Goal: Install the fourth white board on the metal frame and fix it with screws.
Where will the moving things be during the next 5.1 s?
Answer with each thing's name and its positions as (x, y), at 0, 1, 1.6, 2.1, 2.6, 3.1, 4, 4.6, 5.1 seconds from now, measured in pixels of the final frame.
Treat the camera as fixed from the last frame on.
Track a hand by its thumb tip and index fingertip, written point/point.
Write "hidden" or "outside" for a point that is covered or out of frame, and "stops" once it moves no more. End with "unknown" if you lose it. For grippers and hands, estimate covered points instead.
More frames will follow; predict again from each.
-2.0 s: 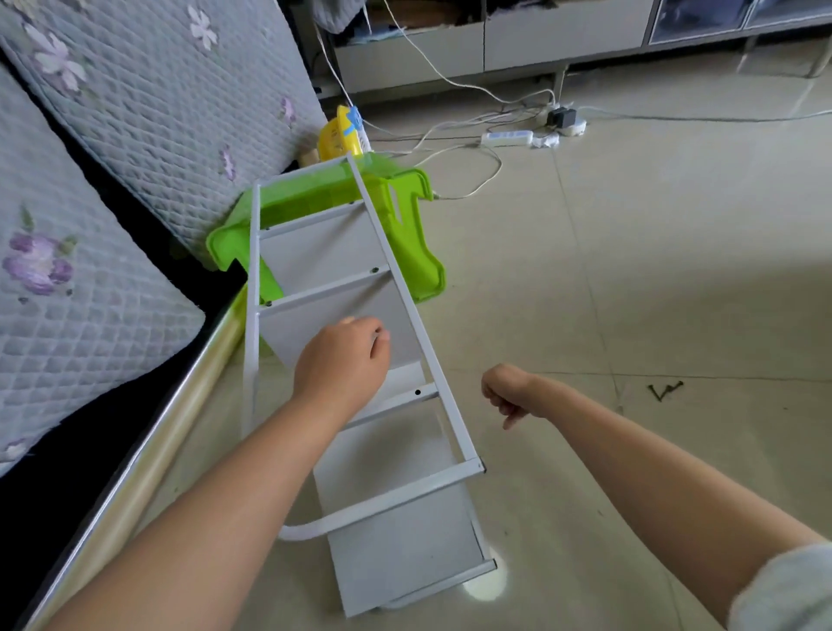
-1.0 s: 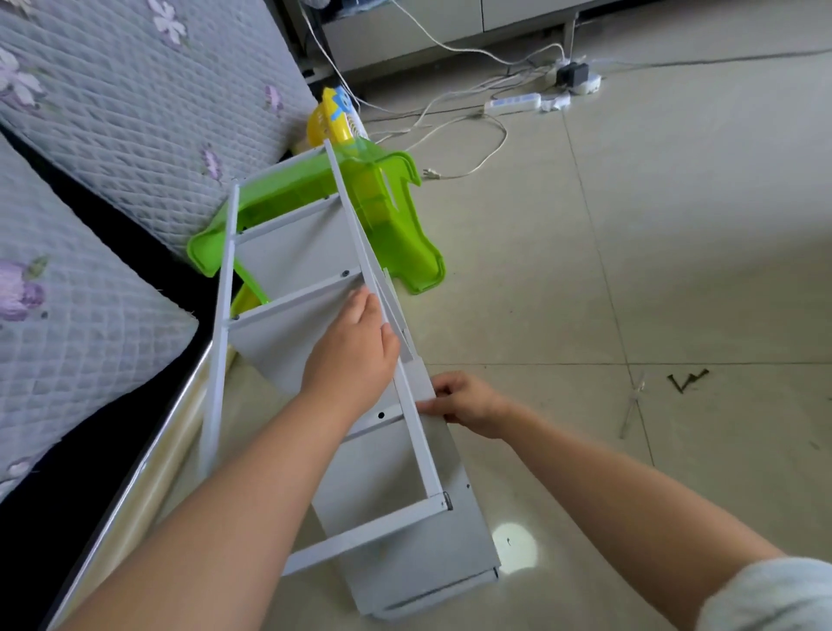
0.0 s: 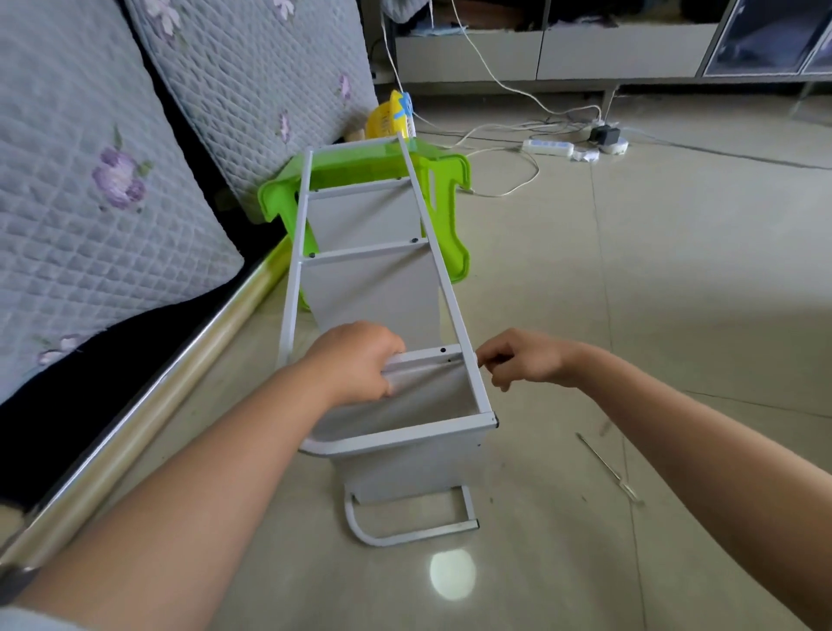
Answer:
white shelf board: (400, 419) (389, 427) (387, 434) (388, 435) (388, 442) (408, 403) (494, 327) (501, 344) (506, 367)
white metal rack frame: (367, 251) (364, 257) (364, 260) (365, 261) (364, 265) (372, 248) (416, 214) (422, 224) (425, 235)
left hand: (397, 378)/(394, 363) (396, 371)/(392, 359) (397, 376)/(391, 364) (396, 376)/(390, 364) (402, 389)/(384, 386) (412, 362)/(389, 357) (469, 323)/(451, 312) (482, 330)/(464, 318) (488, 338)/(467, 327)
right hand: (489, 385)/(461, 382) (467, 381)/(472, 380) (469, 382)/(472, 381) (470, 382)/(474, 384) (483, 374)/(474, 383) (456, 317)/(480, 338) (497, 264)/(530, 273) (507, 268)/(527, 289) (517, 276)/(548, 295)

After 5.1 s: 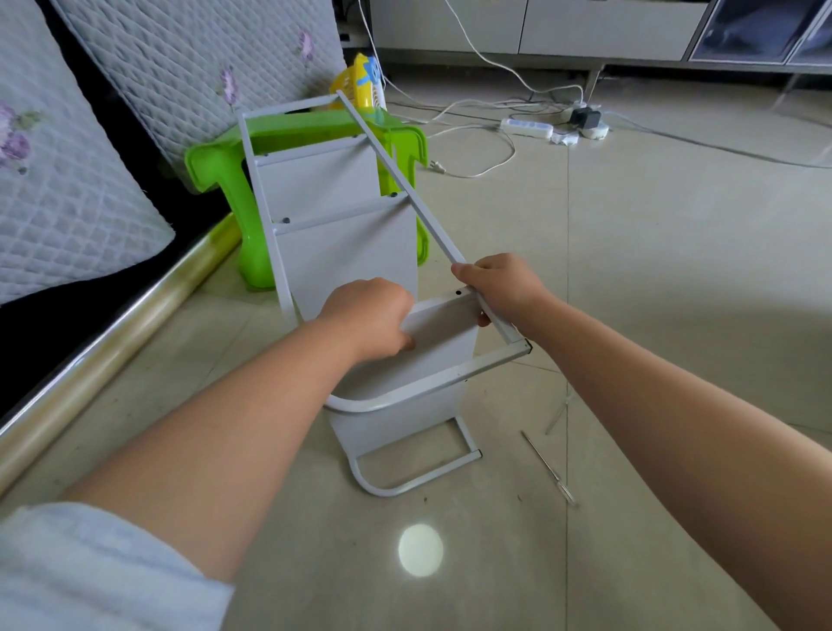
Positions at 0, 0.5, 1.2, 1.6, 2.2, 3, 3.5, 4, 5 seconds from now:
left hand: (416, 333)/(388, 321) (416, 334)/(388, 322) (414, 333)/(387, 324) (416, 335)/(387, 323) (415, 334)/(391, 322) (415, 337)/(388, 325) (412, 337)/(386, 326) (425, 311)/(398, 312) (421, 302)/(398, 306)
right hand: (451, 265)/(480, 288) (451, 265)/(483, 285) (452, 267)/(473, 291) (451, 265)/(478, 292) (452, 266)/(475, 294) (450, 267)/(467, 290) (450, 268)/(475, 294) (451, 265)/(482, 289) (453, 253)/(457, 259)

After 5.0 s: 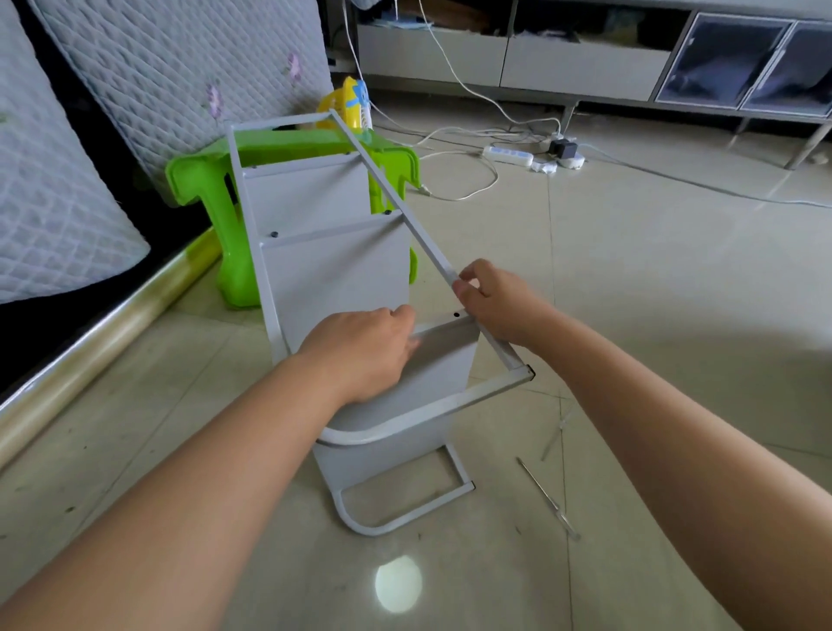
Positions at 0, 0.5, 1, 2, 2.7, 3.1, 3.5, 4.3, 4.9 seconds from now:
white shelf board: (397, 401) (395, 410) (389, 421) (400, 418) (408, 422) stops
white metal rack frame: (333, 230) (332, 235) (321, 246) (325, 249) stops
black screw: hidden hidden hidden (458, 323) (451, 338) (455, 348) (454, 349) (456, 344) (450, 342)
left hand: (424, 324)/(400, 327) (422, 332)/(395, 334) (407, 353)/(381, 354) (392, 369)/(371, 376) (378, 373)/(363, 337) (383, 362)/(363, 306) (396, 375)/(377, 303) (386, 366)/(370, 309) (389, 362)/(373, 302)
right hand: (455, 273)/(458, 280) (467, 282)/(453, 310) (499, 322)/(486, 312) (463, 317)/(445, 313) (460, 324)/(442, 322) (466, 325)/(447, 325) (460, 327)/(443, 329) (455, 346)/(453, 351) (424, 353)/(448, 342)

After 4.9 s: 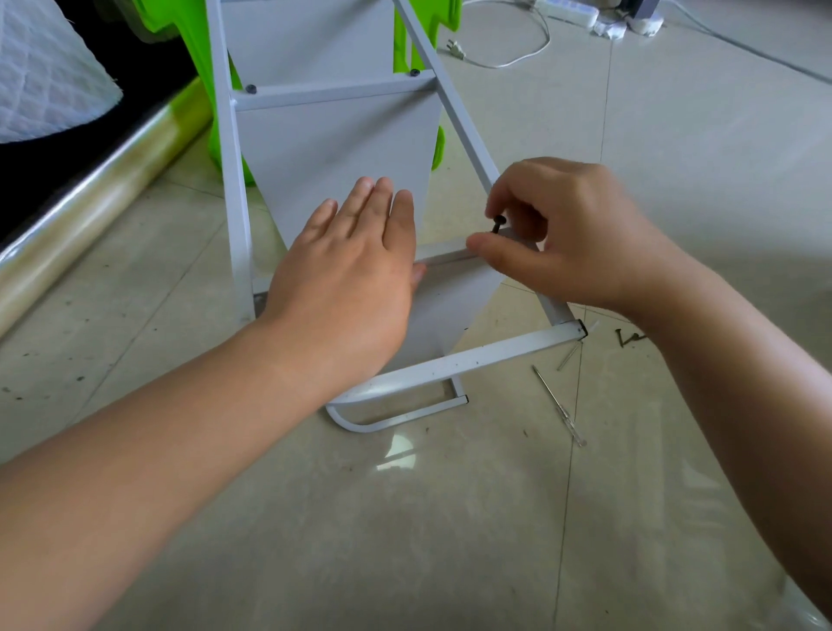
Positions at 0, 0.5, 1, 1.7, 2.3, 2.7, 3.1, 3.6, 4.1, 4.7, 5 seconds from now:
clear-handled screwdriver: (559, 406) (559, 406) (559, 406) (559, 406) (559, 406) (559, 406) (554, 407) (617, 222) (691, 166) (697, 143) (706, 118)
left hand: (416, 246)/(399, 166) (417, 252)/(399, 170) (415, 250)/(398, 170) (414, 254)/(397, 177) (418, 250)/(401, 171) (407, 255)/(394, 178) (419, 259)/(417, 177) (438, 239)/(426, 179) (459, 246)/(418, 206) (449, 242)/(434, 188) (449, 247)/(430, 190)
right hand: (466, 234)/(492, 226) (488, 224)/(488, 233) (491, 231)/(478, 213) (494, 226)/(514, 240) (472, 230)/(508, 237) (548, 371)/(553, 369) (550, 426)/(557, 416) (587, 215)/(590, 216) (727, 68)/(673, 114) (691, 65)/(641, 113) (635, 38)/(579, 113)

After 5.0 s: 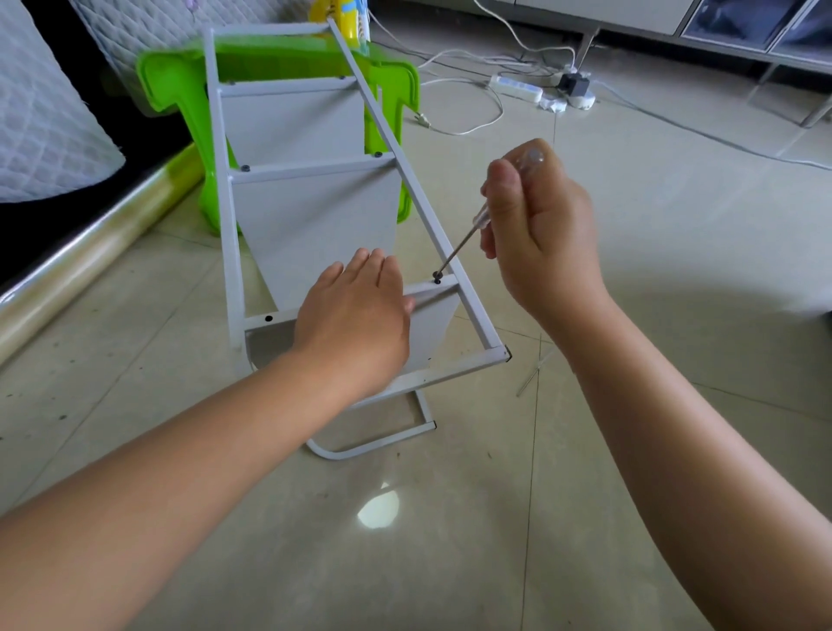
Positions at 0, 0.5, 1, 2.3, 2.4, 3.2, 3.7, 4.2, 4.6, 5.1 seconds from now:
clear-handled screwdriver: (484, 219) (473, 196) (485, 188) (479, 217) (474, 219) (475, 208) (479, 205) (467, 208) (468, 213) (478, 212)
left hand: (403, 286)/(388, 241) (396, 282)/(393, 244) (386, 288)/(394, 249) (413, 316)/(406, 247) (412, 314)/(406, 248) (408, 310)/(406, 241) (407, 317)/(412, 236) (412, 300)/(407, 237) stops
right hand: (501, 152)/(482, 192) (482, 155)/(474, 188) (496, 158)/(494, 184) (479, 172)/(479, 194) (472, 176)/(473, 200) (479, 158)/(481, 163) (469, 157)/(463, 170) (465, 121)/(480, 174) (456, 137)/(518, 176) (486, 163)/(481, 177)

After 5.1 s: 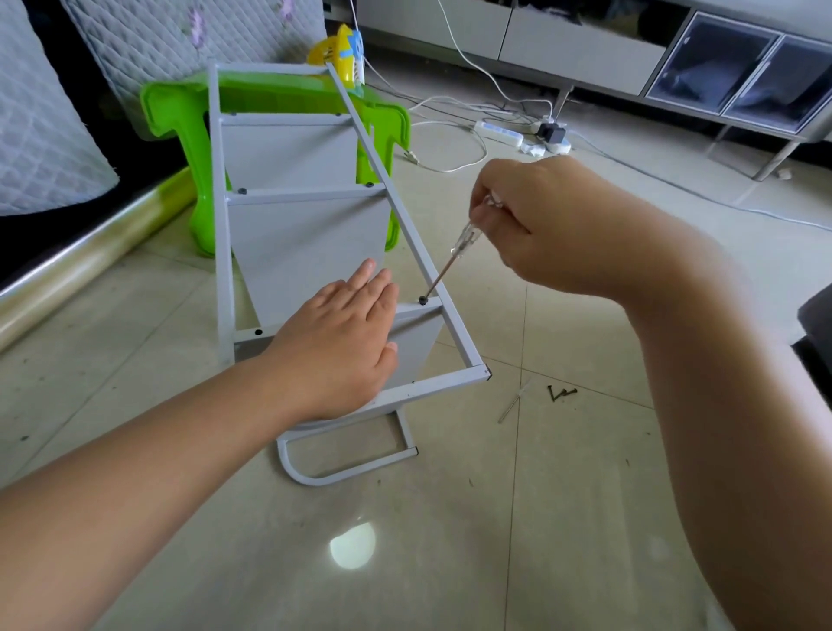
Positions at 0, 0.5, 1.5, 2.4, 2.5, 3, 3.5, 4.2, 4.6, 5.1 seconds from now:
clear-handled screwdriver: (465, 239) (459, 252) (454, 242) (458, 249) (457, 245) (456, 233) (442, 240) (453, 250) (425, 228) (446, 241)
left hand: (398, 323)/(397, 263) (395, 335)/(395, 264) (445, 409)/(398, 279) (435, 389)/(395, 268) (423, 379)/(394, 267) (422, 385)/(391, 270) (429, 367)/(384, 269) (423, 371)/(387, 266) (430, 380)/(389, 266) (443, 406)/(394, 277)
right hand: (472, 198)/(468, 210) (434, 200)/(430, 209) (452, 204)/(458, 202) (462, 218)/(464, 233) (453, 212)/(461, 229) (455, 203)/(470, 205) (452, 203)/(473, 229) (464, 215)/(489, 254) (405, 201)/(414, 209) (436, 189)/(469, 205)

